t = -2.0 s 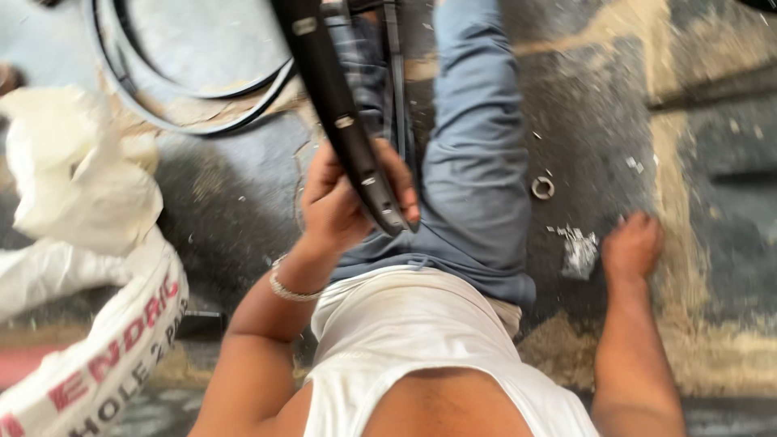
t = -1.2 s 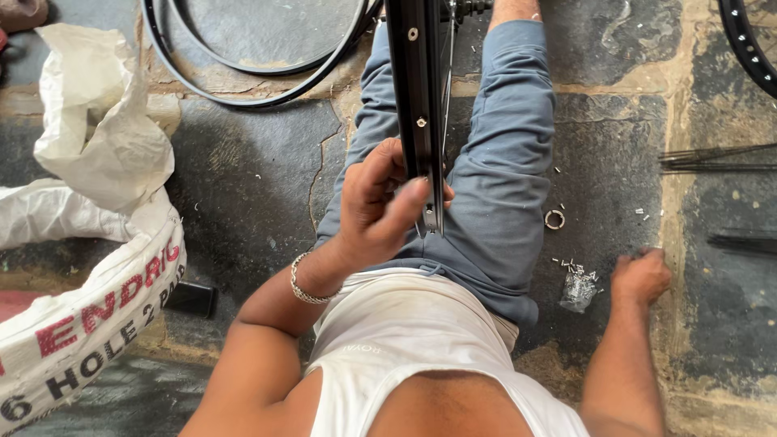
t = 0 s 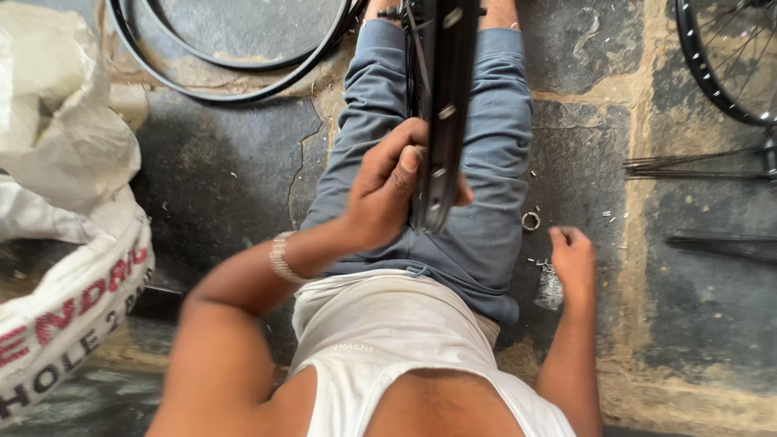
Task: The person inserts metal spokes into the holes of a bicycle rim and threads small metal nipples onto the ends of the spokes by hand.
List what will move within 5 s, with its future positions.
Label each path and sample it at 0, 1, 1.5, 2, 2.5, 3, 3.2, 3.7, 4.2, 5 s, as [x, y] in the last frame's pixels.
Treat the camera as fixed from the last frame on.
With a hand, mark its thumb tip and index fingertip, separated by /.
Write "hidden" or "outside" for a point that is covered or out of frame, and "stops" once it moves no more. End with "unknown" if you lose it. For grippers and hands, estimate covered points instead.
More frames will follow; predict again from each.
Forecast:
black spoked bicycle wheel: [439, 97] [526, 20] [504, 47] [506, 46] [497, 40] [497, 43] [499, 40] [493, 41] [465, 47] [466, 51]
left hand: [412, 161]/[450, 156] [412, 51]/[412, 48] [444, 53]/[454, 77] [420, 19]/[407, 13] [422, 13]/[412, 18] [414, 29]/[411, 26] [417, 42]/[418, 17] [417, 80]/[411, 67] [464, 139]/[480, 125] [426, 132]/[449, 133]
right hand: [553, 225]/[557, 226] [497, 141]/[511, 147] [456, 157]/[454, 171] [447, 162]/[450, 179] [437, 164]/[442, 182] [438, 165]/[444, 184] [439, 165]/[441, 182] [450, 168]/[452, 181] [465, 174]/[454, 150] [418, 157]/[446, 124]

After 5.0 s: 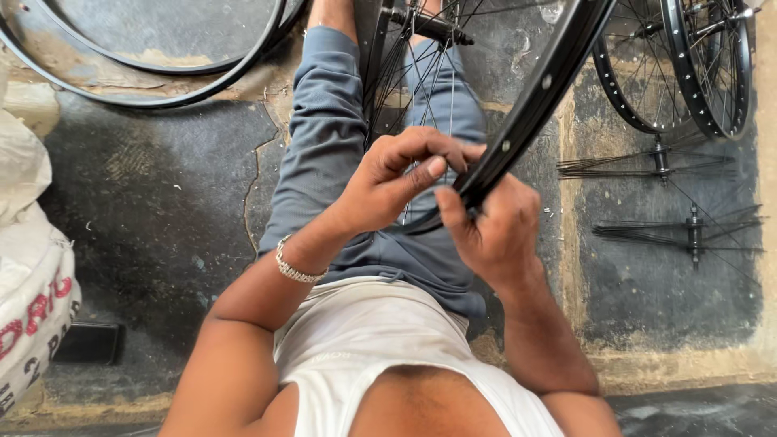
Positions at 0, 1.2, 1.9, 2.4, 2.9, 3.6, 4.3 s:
black spoked bicycle wheel: [480, 91] [424, 62] [484, 109] [482, 101] [475, 97] [467, 92] [473, 94]
small silver spoke nipple: hidden hidden [539, 199] [483, 204] [475, 200] stops
left hand: [443, 164]/[459, 165] [376, 125]/[390, 128] [459, 173]/[468, 181] [463, 178]/[480, 193] [465, 176]/[485, 187] [474, 175]/[491, 190] [484, 154]/[496, 192]
right hand: [436, 189]/[452, 154] [479, 251]/[475, 248] [552, 206]/[543, 192] [488, 214]/[507, 199] [478, 205]/[494, 198] [476, 209]/[492, 200] [470, 197]/[492, 194]

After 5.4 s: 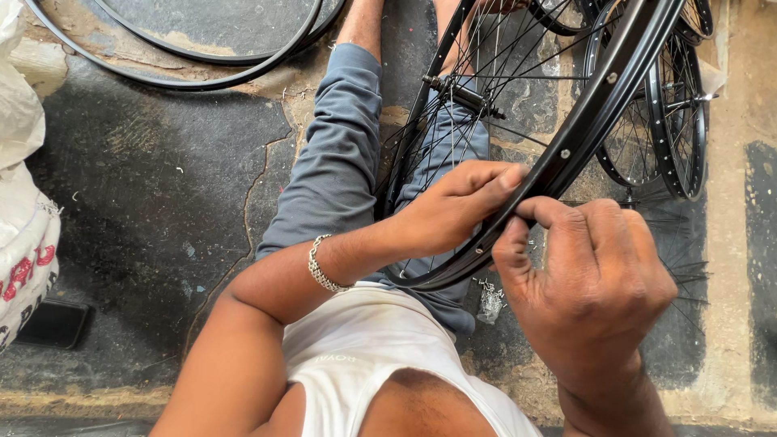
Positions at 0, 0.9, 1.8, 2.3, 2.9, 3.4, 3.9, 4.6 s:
black spoked bicycle wheel: [516, 121] [504, 123] [503, 133] [509, 125] [506, 125] [504, 123] [505, 117] [508, 118]
small silver spoke nipple: [515, 214] [497, 180] hidden hidden hidden hidden hidden hidden
small silver spoke nipple: hidden hidden hidden hidden hidden [523, 218] [494, 199] [492, 201]
left hand: [520, 177]/[528, 206] [492, 151]/[511, 175] [515, 132]/[524, 122] [480, 200]/[492, 177] [475, 194]/[485, 203] [477, 174]/[491, 184] [481, 177]/[493, 185] [484, 188]/[503, 186]
right hand: [520, 211]/[539, 212] [470, 245]/[462, 236] [501, 247]/[481, 245] [532, 233]/[509, 234] [576, 210]/[565, 211] [522, 220]/[532, 211] [489, 198]/[509, 192] [485, 206]/[513, 202]

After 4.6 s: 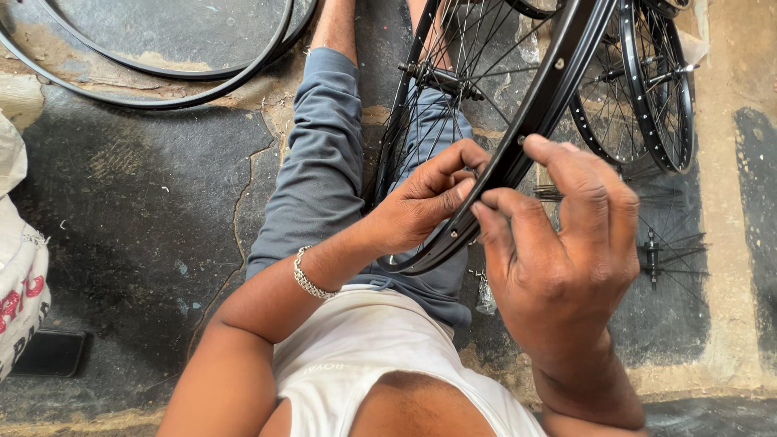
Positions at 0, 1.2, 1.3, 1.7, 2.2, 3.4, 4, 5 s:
black spoked bicycle wheel: [488, 112] [489, 115] [488, 115] [488, 116] [486, 126] [491, 122] [504, 100] [516, 88]
left hand: [470, 185]/[490, 181] [479, 181]/[496, 188] [478, 175]/[505, 177] [472, 182]/[496, 181] [478, 173]/[502, 171] [545, 111]/[559, 127] [406, 128]/[391, 137] [445, 138]/[430, 163]
right hand: [471, 205]/[499, 198] [473, 210]/[507, 193] [475, 209]/[499, 192] [472, 210]/[503, 193] [471, 223]/[516, 196] [405, 245]/[439, 227] [427, 237]/[464, 209] [429, 225]/[475, 194]

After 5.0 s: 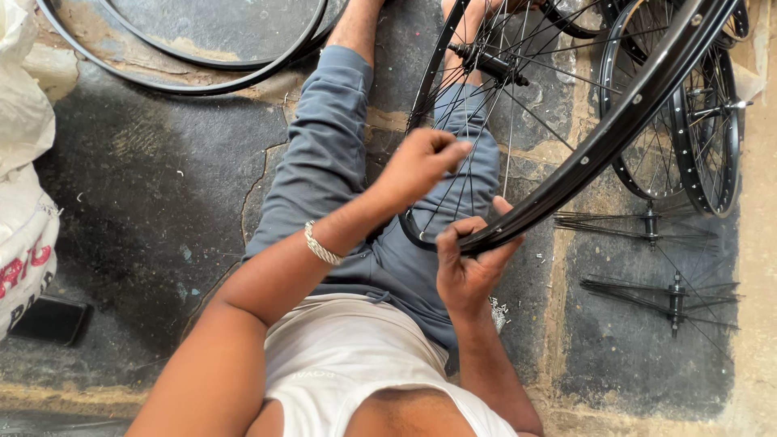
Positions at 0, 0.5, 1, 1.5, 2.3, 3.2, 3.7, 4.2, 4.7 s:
black spoked bicycle wheel: [546, 103] [549, 99] [549, 94] [544, 97] [534, 106] [530, 109] [541, 105] [520, 107] [525, 104]
left hand: [470, 148]/[453, 172] [458, 148]/[450, 136] [458, 131]/[453, 136] [451, 153]/[443, 139] [426, 164]/[424, 128] [425, 137]/[436, 140] [439, 137]/[459, 145] [456, 167]/[472, 126] [444, 143]/[451, 141]
right hand: [446, 232]/[495, 205] [460, 224]/[498, 206] [464, 225]/[502, 205] [450, 226]/[480, 211] [478, 216]/[503, 199] [466, 220]/[486, 206] [476, 216]/[499, 201] [452, 220]/[478, 207] [457, 221]/[484, 208]

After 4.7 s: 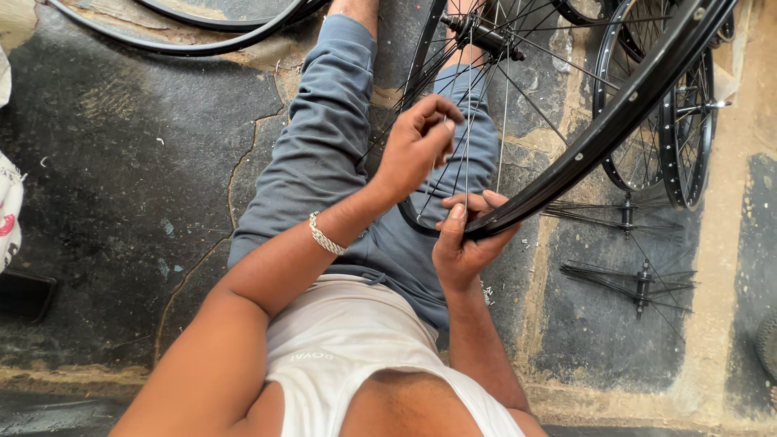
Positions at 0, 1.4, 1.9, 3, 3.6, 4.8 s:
black spoked bicycle wheel: [544, 91] [513, 138] [522, 137] [531, 119] [540, 115] [542, 114]
small silver spoke nipple: hidden hidden hidden hidden [483, 256] [538, 201]
left hand: [453, 124]/[460, 123] [482, 157]/[495, 168] [483, 118]/[505, 123] [494, 172]/[504, 176] [504, 166]/[519, 174] [520, 175]/[538, 180]
right hand: [460, 207]/[489, 196] [495, 259]/[500, 257] [463, 299]/[462, 289] [468, 299]/[468, 286] [483, 262]/[485, 252] [536, 212]/[557, 195]

